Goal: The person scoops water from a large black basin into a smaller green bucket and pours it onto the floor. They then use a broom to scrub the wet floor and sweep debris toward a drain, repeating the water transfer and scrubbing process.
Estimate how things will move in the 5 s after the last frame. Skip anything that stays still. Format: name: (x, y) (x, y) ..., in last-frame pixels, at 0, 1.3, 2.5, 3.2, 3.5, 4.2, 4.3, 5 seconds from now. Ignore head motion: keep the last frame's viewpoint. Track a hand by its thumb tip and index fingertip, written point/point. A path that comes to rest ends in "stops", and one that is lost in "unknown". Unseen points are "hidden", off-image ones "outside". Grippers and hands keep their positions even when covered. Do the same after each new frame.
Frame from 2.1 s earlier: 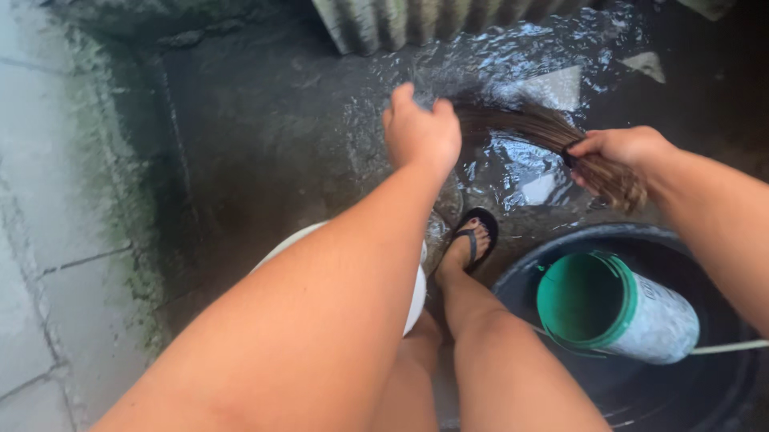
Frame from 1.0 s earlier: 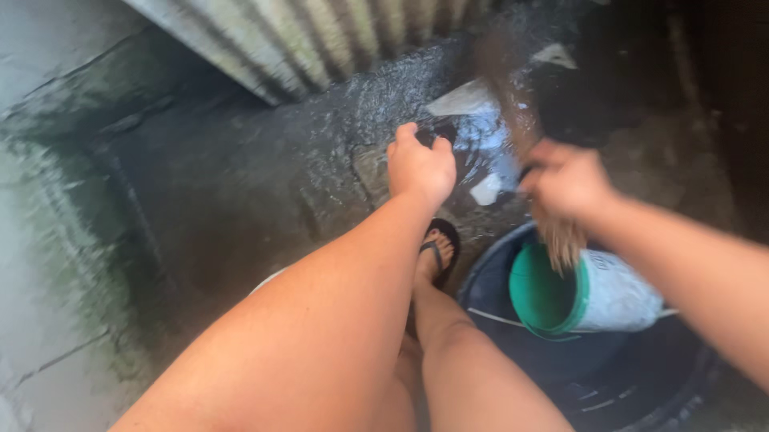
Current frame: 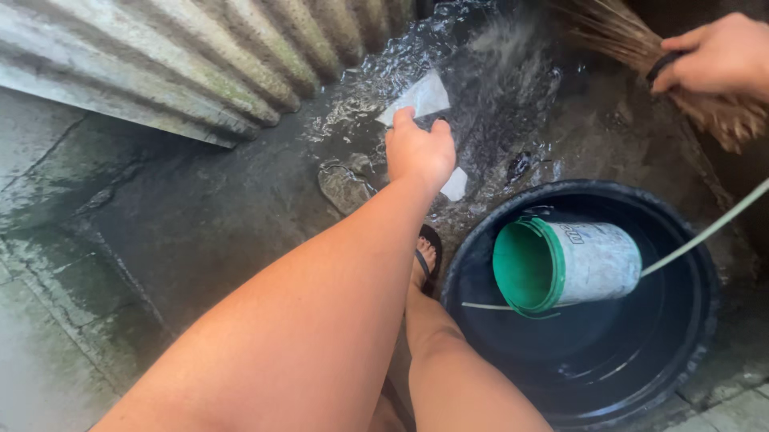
brown stick broom: (649, 58) (455, 219) (437, 216) (450, 229) (564, 78) (518, 57) (521, 64) (573, 113)
left hand: (441, 120)/(407, 109) (459, 112)/(425, 98) (412, 160)/(383, 147) (420, 117)/(386, 104) (407, 108)/(374, 97) (380, 83)/(347, 68) (396, 75)/(364, 59) outside
right hand: (665, 91)/(671, 61) (469, 249)/(459, 218) (458, 242)/(454, 216) (480, 254)/(470, 224) (561, 112)/(559, 100) (527, 84)/(520, 78) (529, 107)/(530, 89) (555, 143)/(581, 138)

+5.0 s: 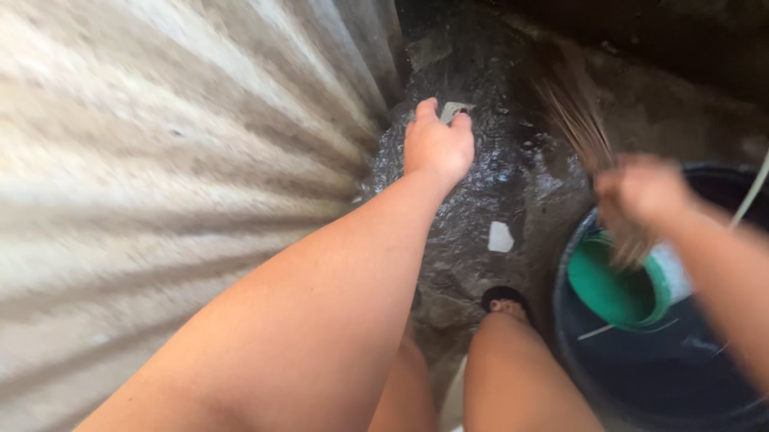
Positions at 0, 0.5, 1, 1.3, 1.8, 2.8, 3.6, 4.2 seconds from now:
brown stick broom: (592, 150) (484, 155) (491, 103) (550, 98) (601, 85) outside (544, 12) (544, 53)
corrugated metal sheet: (168, 168) (168, 168) (168, 168) (168, 168) (168, 168) (168, 168) (168, 168) outside
left hand: (460, 114)/(428, 100) (444, 82)/(417, 68) (441, 60)/(414, 51) (462, 30)/(430, 24) outside outside/(406, 26) outside outside
right hand: (598, 185)/(612, 163) (483, 191)/(496, 163) (506, 127)/(502, 125) (550, 80)/(548, 87) (596, 58)/(597, 66) outside (553, 3)/(549, 19) (536, 33)/(536, 42)

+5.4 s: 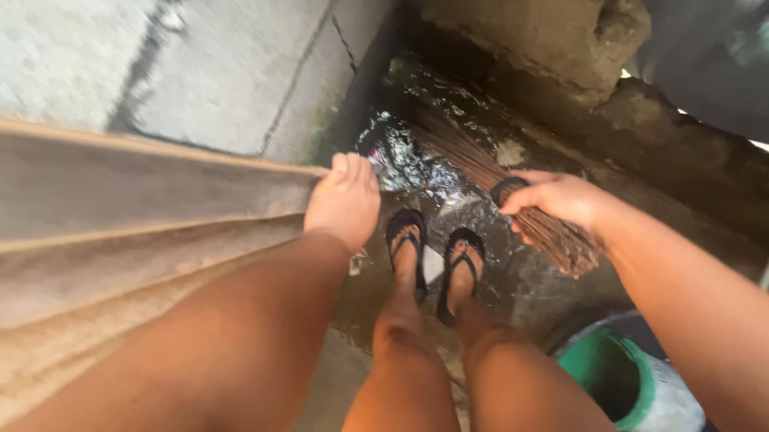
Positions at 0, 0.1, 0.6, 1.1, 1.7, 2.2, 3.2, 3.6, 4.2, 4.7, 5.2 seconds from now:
brown stick broom: (495, 180) (499, 185) (453, 165) (492, 142) (465, 185) (499, 178) (502, 142) (501, 96) (526, 113) (547, 118) (538, 138)
corrugated metal sheet: (120, 228) (122, 233) (118, 310) (146, 284) (148, 311) (160, 279) (159, 251) (133, 241) (150, 235) (155, 214) (175, 244)
left hand: (370, 192)/(359, 175) (376, 203)/(367, 187) (458, 235)/(448, 215) (460, 217)/(446, 193) (469, 231)/(455, 206) (459, 220)/(449, 199) (440, 196)/(429, 180) (428, 189)/(418, 168) (421, 193)/(410, 173) (420, 192)/(412, 172) (448, 209)/(437, 195)
right hand: (504, 205)/(500, 181) (515, 205)/(506, 179) (434, 179)/(444, 188) (503, 146)/(490, 135) (484, 184)/(476, 175) (504, 183)/(494, 172) (526, 152)/(515, 138) (510, 78)/(500, 99) (536, 106)/(527, 117) (573, 123)/(558, 113) (566, 117)/(553, 119)

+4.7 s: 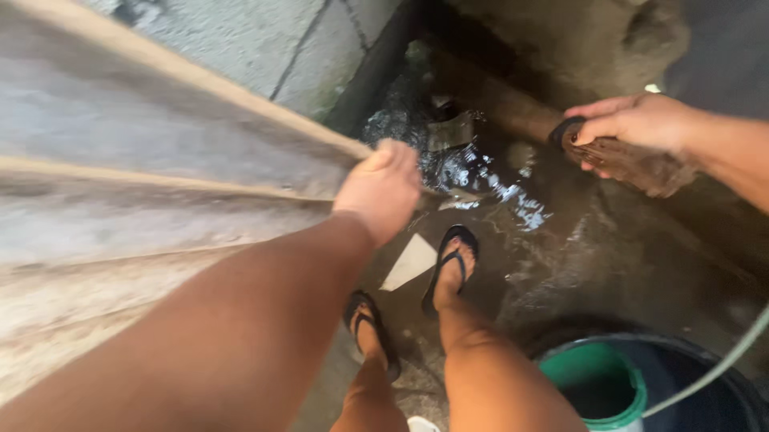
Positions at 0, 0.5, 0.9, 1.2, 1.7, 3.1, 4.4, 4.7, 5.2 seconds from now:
brown stick broom: (553, 130) (540, 149) (614, 183) (572, 180) (517, 160) (557, 191) (505, 59) (508, 63) (535, 77)
corrugated metal sheet: (138, 180) (157, 218) (199, 146) (235, 103) (202, 115) (186, 89) stops
small printed sachet: (368, 107) (368, 107) (368, 107) (368, 107) (368, 107) (368, 107) (452, 88) (453, 88) (569, 82)
left hand: (404, 192)/(399, 170) (428, 213)/(420, 197) (402, 178)/(400, 155) (374, 129)/(369, 105) (360, 144)/(368, 117) (440, 133)/(448, 115) (445, 101)/(450, 81) (446, 99)/(448, 78) (457, 126)/(468, 97)
right hand: (578, 138)/(566, 124) (571, 132)/(560, 130) (670, 200)/(655, 208) (583, 159)/(578, 166) (519, 149)/(510, 158) (585, 180)/(569, 177) (519, 54)/(509, 56) (521, 57)/(511, 59) (565, 90)/(539, 93)

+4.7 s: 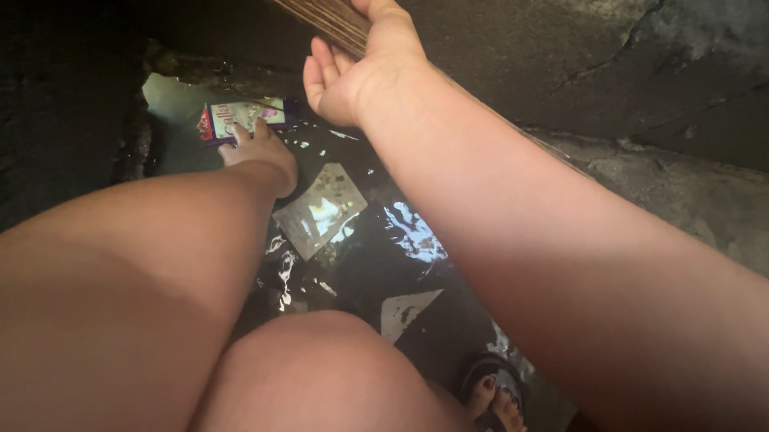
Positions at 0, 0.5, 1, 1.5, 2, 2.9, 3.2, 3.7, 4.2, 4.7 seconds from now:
brown stick broom: (342, 26) outside hidden hidden outside hidden hidden hidden hidden hidden
small printed sachet: (244, 118) outside outside hidden hidden hidden hidden outside stops
left hand: (280, 164)/(266, 131) (303, 201)/(294, 126) unknown
right hand: outside/(343, 18) outside unknown

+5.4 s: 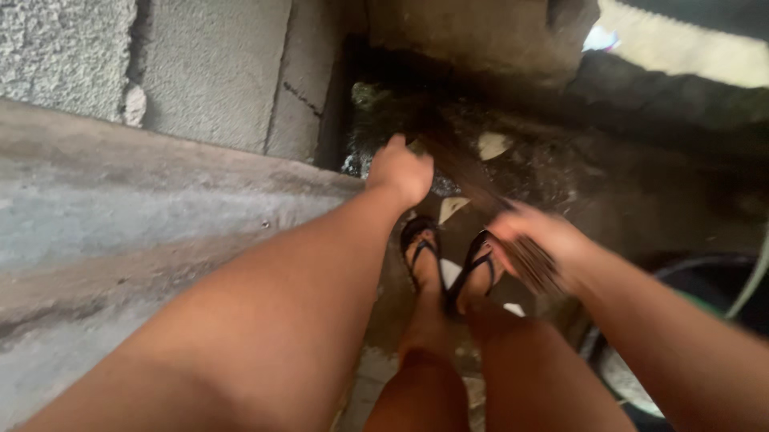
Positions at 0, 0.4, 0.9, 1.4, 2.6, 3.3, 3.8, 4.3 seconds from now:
brown stick broom: (487, 210) (442, 188) (507, 204) (555, 269) (568, 239) (610, 264) (494, 221) (461, 238)
left hand: (426, 157)/(401, 139) (413, 195)/(385, 182) (413, 175)/(384, 164) (428, 179)/(400, 167) (457, 153)/(432, 141) (444, 160)/(414, 149) (438, 158)/(408, 151) (458, 192)/(423, 182)
right hand: (499, 228)/(497, 225) (441, 167)/(444, 171) (511, 184)/(510, 188) (544, 267)/(542, 264) (556, 265)/(563, 245) (596, 281)/(599, 264) (512, 264)/(506, 228) (452, 234)/(446, 220)

